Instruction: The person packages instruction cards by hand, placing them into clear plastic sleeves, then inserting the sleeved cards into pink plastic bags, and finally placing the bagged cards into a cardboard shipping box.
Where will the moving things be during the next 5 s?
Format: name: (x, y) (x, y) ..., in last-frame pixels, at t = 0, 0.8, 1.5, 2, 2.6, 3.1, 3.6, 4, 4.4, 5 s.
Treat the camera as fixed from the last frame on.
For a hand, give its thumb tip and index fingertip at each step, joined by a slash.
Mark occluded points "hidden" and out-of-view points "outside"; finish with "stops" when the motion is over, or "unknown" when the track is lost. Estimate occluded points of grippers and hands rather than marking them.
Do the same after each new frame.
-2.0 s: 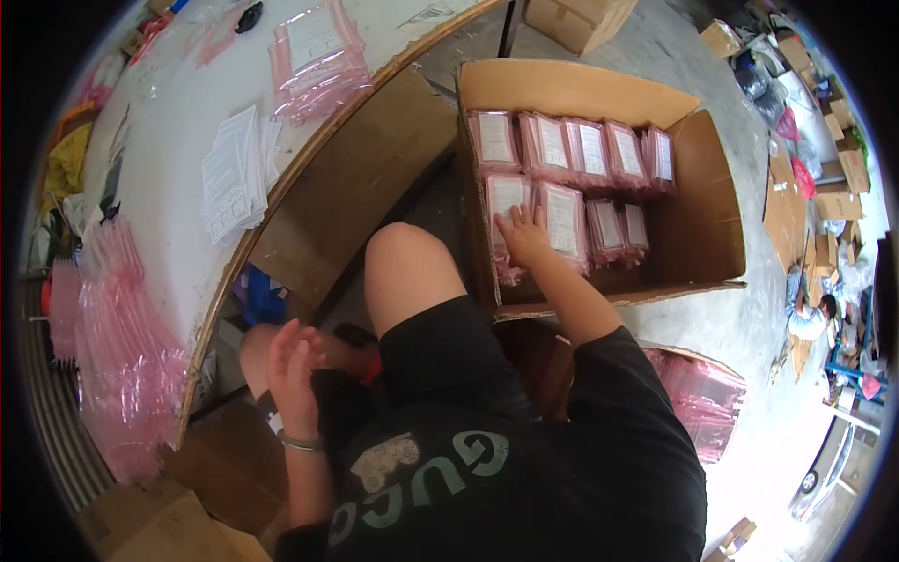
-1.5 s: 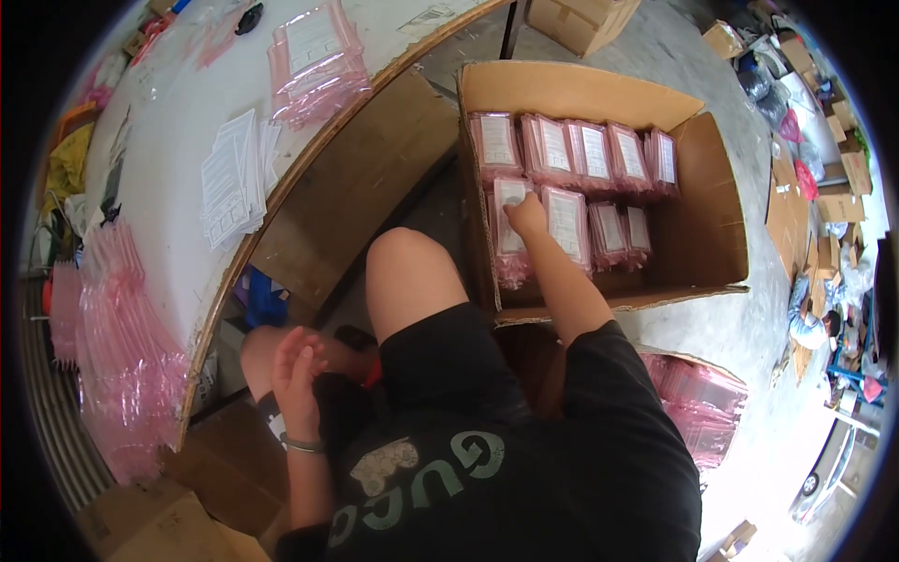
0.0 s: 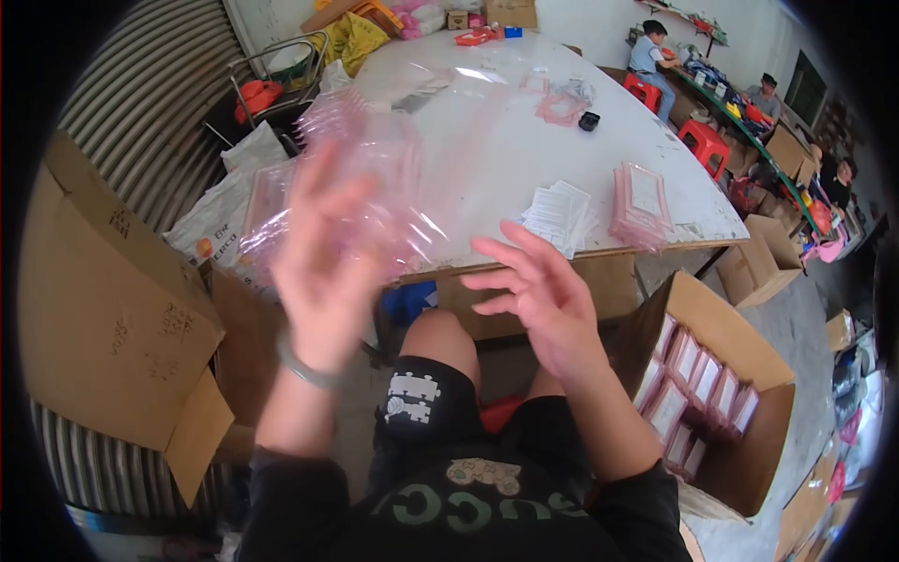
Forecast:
clear pink plastic sleeve: (419, 176) (482, 302) (485, 295) (483, 295) (489, 310) (477, 308) (488, 310) (489, 311) (474, 329) (465, 325)
left hand: (383, 226)/(365, 175) (447, 277)/(511, 304) (444, 285)/(518, 300) (452, 290)/(518, 296) (450, 299)/(517, 293) (430, 310)/(499, 286) (459, 329)/(507, 284) (490, 328)/(511, 289) (449, 313)/(482, 316) (431, 305)/(477, 306)
right hand: (516, 281)/(513, 232) (518, 361)/(527, 331) (511, 368)/(516, 347) (519, 360)/(514, 344) (532, 365)/(542, 340) (488, 424)/(511, 338) (465, 419)/(489, 329) (475, 412)/(490, 335) (557, 255)/(570, 234) (557, 239)/(559, 238)

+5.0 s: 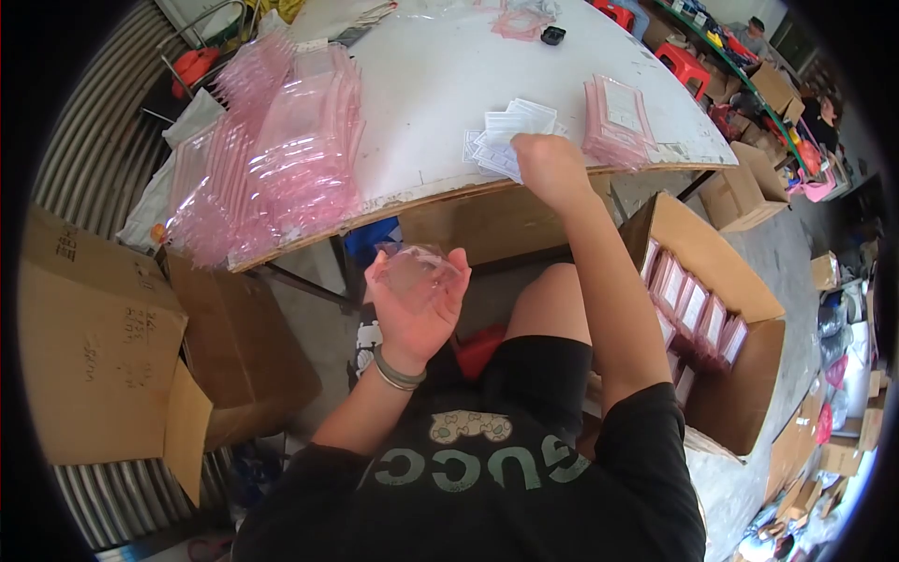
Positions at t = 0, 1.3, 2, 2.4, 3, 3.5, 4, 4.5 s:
clear pink plastic sleeve: (417, 271) (407, 259) (430, 262) (443, 265) (565, 274) (666, 265) (670, 273) (675, 287)
white printed instruction card: (511, 132) (487, 308) (426, 253) (439, 255) (567, 265) (668, 262) (672, 271) (678, 286)
clear pink plastic sleeve: hidden hidden hidden hidden hidden hidden (326, 118) (330, 99)
left hand: (375, 253)/(428, 247) (376, 252)/(450, 245) (420, 290)/(480, 244) (435, 303)/(480, 230) (501, 310)/(521, 319) (304, 107)/(283, 78) (304, 126)/(280, 106) (273, 98)/(291, 81)
right hand: (521, 159)/(523, 158) (563, 343)/(561, 324) (487, 325)/(484, 299) (495, 335)/(501, 314) (622, 295)/(615, 277) (678, 280)/(674, 284) (675, 234)/(676, 227) (508, 251)/(542, 198)

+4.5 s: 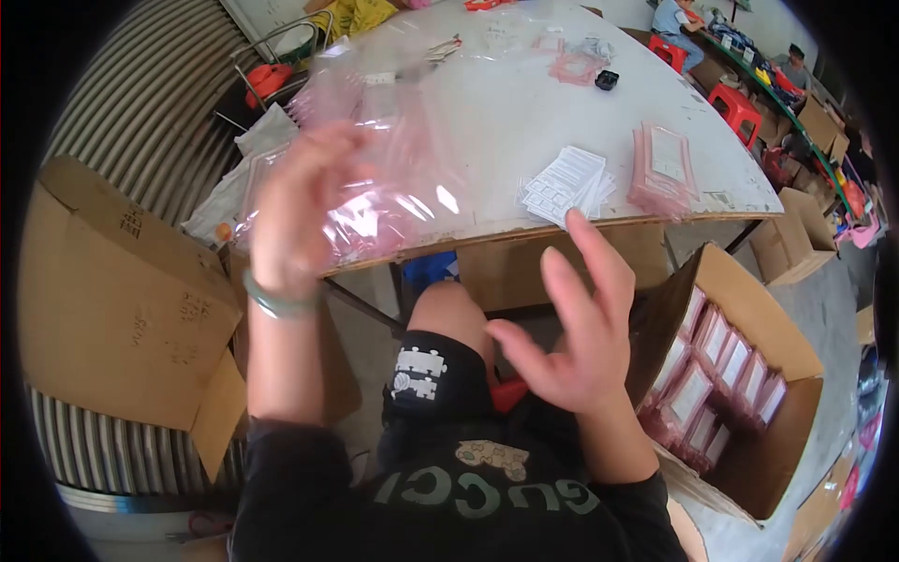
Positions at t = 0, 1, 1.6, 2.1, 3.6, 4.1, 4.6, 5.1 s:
clear pink plastic sleeve: (386, 148) (517, 322) (494, 305) (485, 299) (470, 308) (469, 298) (475, 289) (495, 292)
white printed instruction card: (562, 184) (562, 184) (562, 184) (562, 184) (557, 175) (565, 195) (547, 335) (501, 300)
left hand: (338, 143)/(353, 128) (470, 280)/(546, 293) (489, 291)/(523, 289) (499, 314)/(518, 293) (456, 315)/(497, 314) (446, 291)/(486, 288) (450, 281)/(507, 278) (465, 298)/(525, 283)
right hand: (525, 294)/(548, 250) (527, 364)/(532, 341) (509, 382)/(520, 333) (493, 391)/(518, 313) (539, 208)/(554, 190) (605, 224)/(592, 202) (594, 362)/(588, 328) (544, 340)/(546, 312)

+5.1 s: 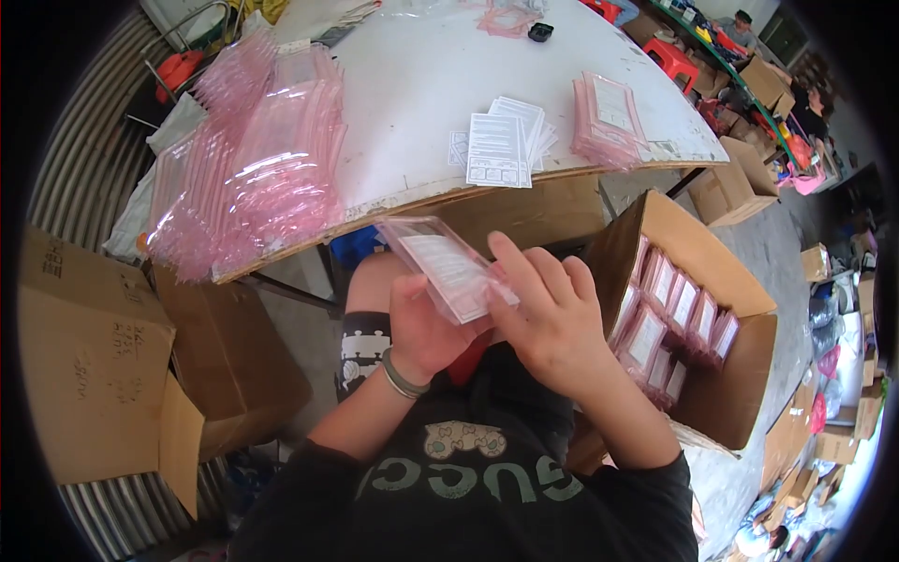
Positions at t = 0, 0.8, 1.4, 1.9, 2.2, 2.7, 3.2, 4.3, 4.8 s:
clear pink plastic sleeve: (445, 266) (501, 275) (522, 278) (522, 275) (611, 317) (621, 311) (616, 313) (615, 322) (643, 341)
white printed instruction card: (449, 271) (503, 273) (521, 272) (517, 271) (610, 315) (626, 305) (621, 301) (617, 319) (644, 339)
left hand: (412, 276)/(477, 250) (455, 304)/(520, 264) (474, 305)/(526, 273) (454, 300)/(498, 275) (547, 346)/(577, 330) (250, 146)/(223, 114) (200, 158)/(187, 143) (181, 168)/(170, 157) (173, 169)/(160, 159)
right hand: (509, 313)/(508, 282) (528, 353)/(535, 323) (521, 358)/(527, 325) (520, 343)/(522, 322) (596, 319)/(599, 292) (631, 305)/(640, 304) (600, 312)/(611, 286) (618, 296)/(634, 281) (593, 333)/(612, 312)

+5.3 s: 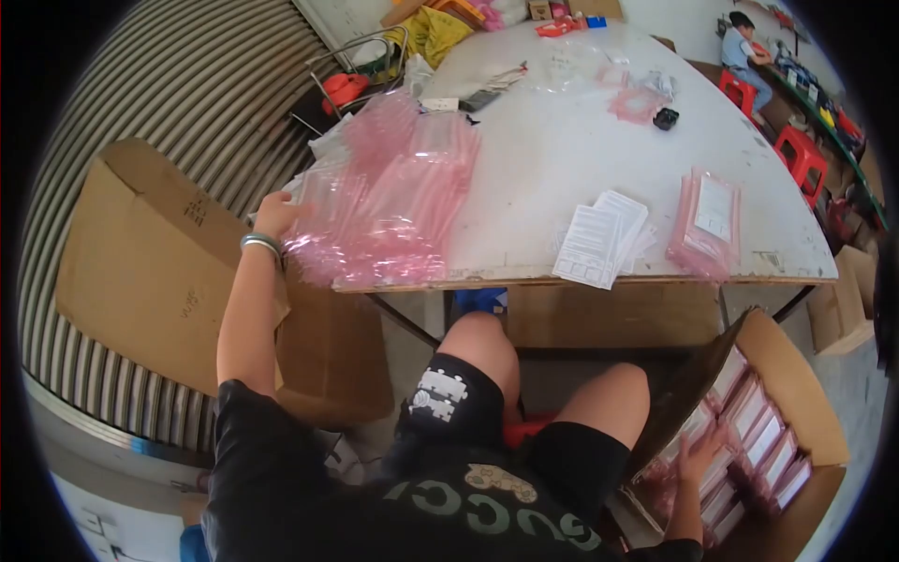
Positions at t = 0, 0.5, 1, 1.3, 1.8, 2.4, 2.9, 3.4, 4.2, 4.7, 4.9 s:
clear pink plastic sleeve: (323, 211) (381, 223) (478, 347) (459, 332) (487, 320) (499, 325) (483, 334) (475, 334) (494, 329) (501, 330) (496, 351)
white printed instruction card: (587, 246) (587, 246) (587, 246) (587, 246) (587, 246) (587, 246) (585, 246) (591, 234) (524, 419) (524, 413) (519, 364)
left hand: (310, 205)/(290, 198) (330, 223)/(336, 207) (452, 292)/(538, 311) (440, 290)/(516, 297) (478, 305)/(534, 291) (486, 304)/(540, 308) (458, 297)/(503, 309) (450, 297)/(488, 308) (469, 298)/(537, 319) (469, 295)/(547, 317) (481, 313)/(550, 332)
right hand: (685, 437)/(715, 421) (474, 372)/(470, 339) (524, 391)/(508, 379) (487, 392)/(492, 370) (501, 403)/(522, 351) (539, 435)/(558, 357) (583, 288)/(592, 290) (589, 277)/(592, 274) (576, 473)/(577, 443) (569, 469)/(572, 441) (552, 433)/(554, 406)

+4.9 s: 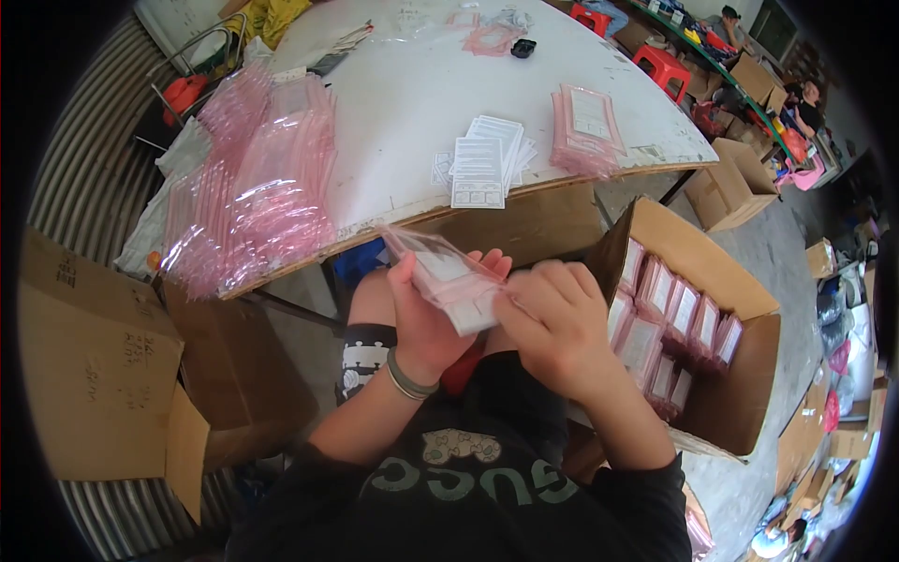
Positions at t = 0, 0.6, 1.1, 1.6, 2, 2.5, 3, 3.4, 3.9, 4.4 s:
clear pink plastic sleeve: (442, 271) (459, 284) (474, 287) (583, 295) (655, 276) (661, 291) stops
white printed instruction card: (457, 288) (472, 299) (482, 281) (592, 288) (657, 273) (664, 290) stops
clear pink plastic sleeve: hidden hidden hidden hidden hidden (227, 181) (273, 136) (271, 139) (285, 125) (335, 164)
left hand: (398, 251)/(474, 248) (423, 270)/(508, 259) (413, 281)/(532, 259) (517, 327)/(520, 329) (190, 181)/(169, 165) (220, 173)/(200, 165) (270, 168)/(236, 163) (273, 144)/(244, 144) (255, 119)/(310, 105) (267, 137)/(366, 126)
right hand: (524, 338)/(519, 309) (528, 356)/(519, 332) (524, 347)/(519, 322) (619, 308)/(619, 285) (665, 280)/(667, 287) (612, 203)/(614, 187) (269, 178)/(293, 153) (278, 179)/(301, 180) (342, 223)/(335, 156) (418, 252)/(408, 223)

